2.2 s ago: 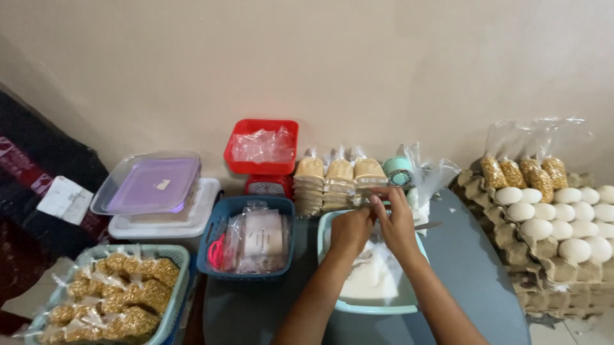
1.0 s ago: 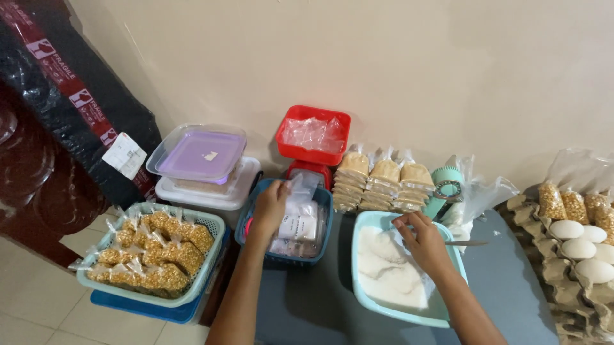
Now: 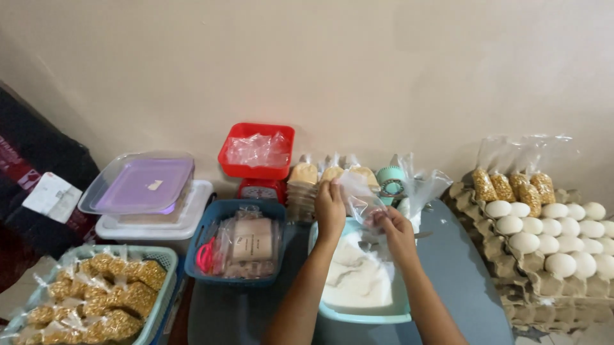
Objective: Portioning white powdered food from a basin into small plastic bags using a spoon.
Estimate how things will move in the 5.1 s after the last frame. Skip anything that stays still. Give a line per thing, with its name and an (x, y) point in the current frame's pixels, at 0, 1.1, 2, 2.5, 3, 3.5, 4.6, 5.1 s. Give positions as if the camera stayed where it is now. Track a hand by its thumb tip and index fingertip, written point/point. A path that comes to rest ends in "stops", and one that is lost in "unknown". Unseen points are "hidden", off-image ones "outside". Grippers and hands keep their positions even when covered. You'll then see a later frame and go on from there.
small clear plastic bag: (359, 197) (366, 196) (367, 201) (369, 202) (374, 202) (371, 205) (363, 203) (373, 205)
left hand: (334, 180)/(337, 186) (363, 216)/(357, 217) (363, 218)/(361, 217) (362, 220)/(361, 219) (360, 222)/(360, 211) (366, 219)/(369, 215) (365, 230)/(363, 223) (367, 220)/(370, 209)
right hand: (377, 214)/(373, 216) (364, 218)/(368, 206) (372, 219)/(376, 215) (374, 214)/(375, 208) (368, 215)/(371, 211) (375, 216)/(376, 211) (372, 215)/(367, 207) (381, 214)/(377, 209)

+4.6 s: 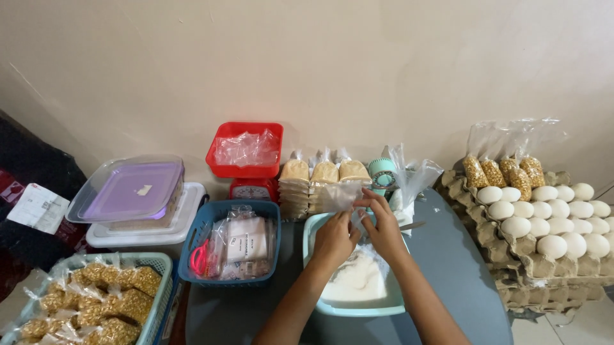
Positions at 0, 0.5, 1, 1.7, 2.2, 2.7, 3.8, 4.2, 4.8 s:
small clear plastic bag: (351, 201) (362, 203) (358, 202) (355, 206) (363, 216) (362, 215) (357, 212) (356, 209) (361, 205)
left hand: (355, 229)/(352, 222) (356, 219)/(358, 207) (350, 218)/(352, 197) (350, 220)/(344, 215) (365, 231)/(358, 223) (359, 226)/(352, 222) (349, 220)/(348, 211) (354, 219)/(353, 208) (353, 220)/(349, 220)
right hand: (360, 213)/(355, 205) (370, 211)/(365, 207) (359, 227)/(362, 198) (359, 223)/(352, 207) (373, 212)/(371, 196) (364, 224)/(357, 207) (363, 214)/(370, 208) (359, 223)/(357, 203) (371, 214)/(368, 191)

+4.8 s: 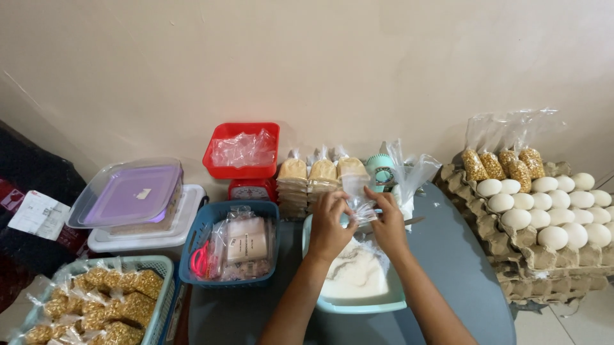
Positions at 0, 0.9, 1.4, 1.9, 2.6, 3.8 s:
left hand: (351, 217)/(346, 217) (352, 217)/(346, 213) (351, 215)/(354, 205) (354, 210)/(352, 201) (342, 202)/(337, 200) (347, 208)/(353, 205)
right hand: (369, 210)/(365, 187) (365, 210)/(370, 207) (363, 214)/(359, 204) (363, 209)/(362, 202) (361, 213)/(359, 201) (361, 208)/(367, 204)

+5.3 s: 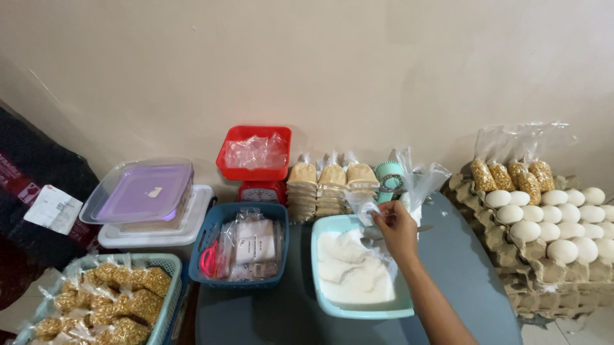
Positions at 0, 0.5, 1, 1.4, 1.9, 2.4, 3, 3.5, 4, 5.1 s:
metal spoon: (419, 229) (419, 229) (419, 229) (419, 229) (419, 229) (419, 229) (419, 229) (394, 239) hidden (402, 242)
right hand: (373, 217)/(380, 213) (372, 218)/(378, 215) (370, 218)/(376, 214) (373, 217)/(378, 215) (375, 218)/(380, 214) (369, 218)/(375, 215) (371, 217)/(375, 211) (412, 223)/(411, 226) (429, 235)/(421, 239) (434, 229)/(417, 238)

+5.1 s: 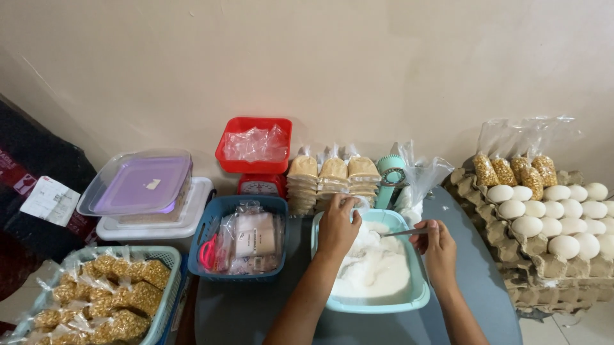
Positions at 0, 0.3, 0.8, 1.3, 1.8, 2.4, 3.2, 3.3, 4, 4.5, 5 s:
metal spoon: (403, 233) (405, 233) (407, 226) (392, 214) (377, 218) (417, 225) (399, 237) (399, 237) (401, 238) (391, 249) (406, 245)
right hand: (435, 220)/(417, 229) (450, 225)/(431, 229) (463, 221)/(442, 225) (435, 206)/(420, 212) (389, 220)/(382, 221) (445, 223)/(433, 228) (430, 227)/(414, 235) (435, 227)/(419, 234) (437, 229)/(421, 236) (406, 247)/(396, 249) (447, 251)/(430, 252)

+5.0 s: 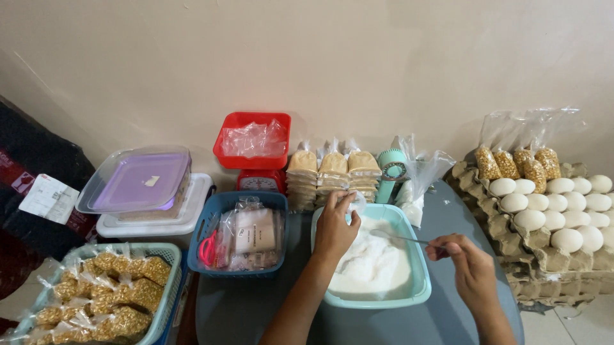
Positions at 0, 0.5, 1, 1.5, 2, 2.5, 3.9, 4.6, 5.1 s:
metal spoon: (407, 240) (405, 229) (412, 225) (398, 233) (420, 226) (405, 230) (413, 218) (385, 208) (384, 212)
right hand: (448, 244)/(431, 246) (441, 230)/(426, 232) (452, 227)/(437, 229) (433, 229)/(419, 232) (455, 224)/(441, 229) (439, 219)/(423, 227) (470, 215)/(449, 217) (419, 198)/(409, 207) (415, 220)/(404, 219)

